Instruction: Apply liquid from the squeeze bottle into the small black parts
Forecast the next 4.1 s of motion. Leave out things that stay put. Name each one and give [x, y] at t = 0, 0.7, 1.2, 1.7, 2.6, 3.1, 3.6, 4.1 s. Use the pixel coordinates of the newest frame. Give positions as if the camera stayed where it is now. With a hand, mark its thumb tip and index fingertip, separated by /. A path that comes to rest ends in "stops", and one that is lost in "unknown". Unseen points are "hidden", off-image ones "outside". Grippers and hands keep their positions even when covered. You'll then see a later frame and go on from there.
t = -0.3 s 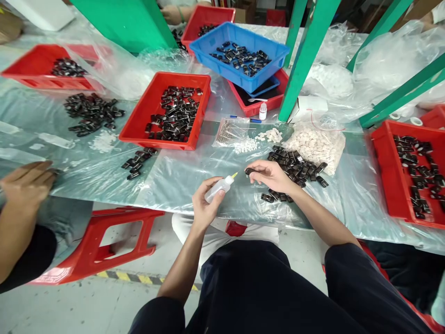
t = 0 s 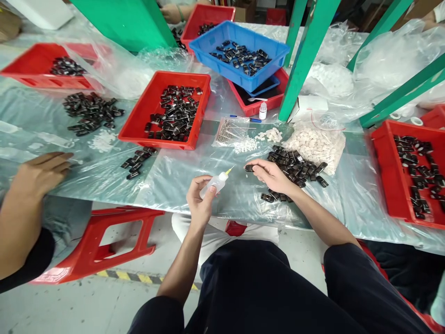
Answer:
small black plastic part: [250, 168] [245, 173] [243, 180] [242, 185] stops
right hand: [251, 167]/[245, 170] [248, 176]/[242, 174] [246, 181]/[240, 182] [244, 187]/[238, 187] stops

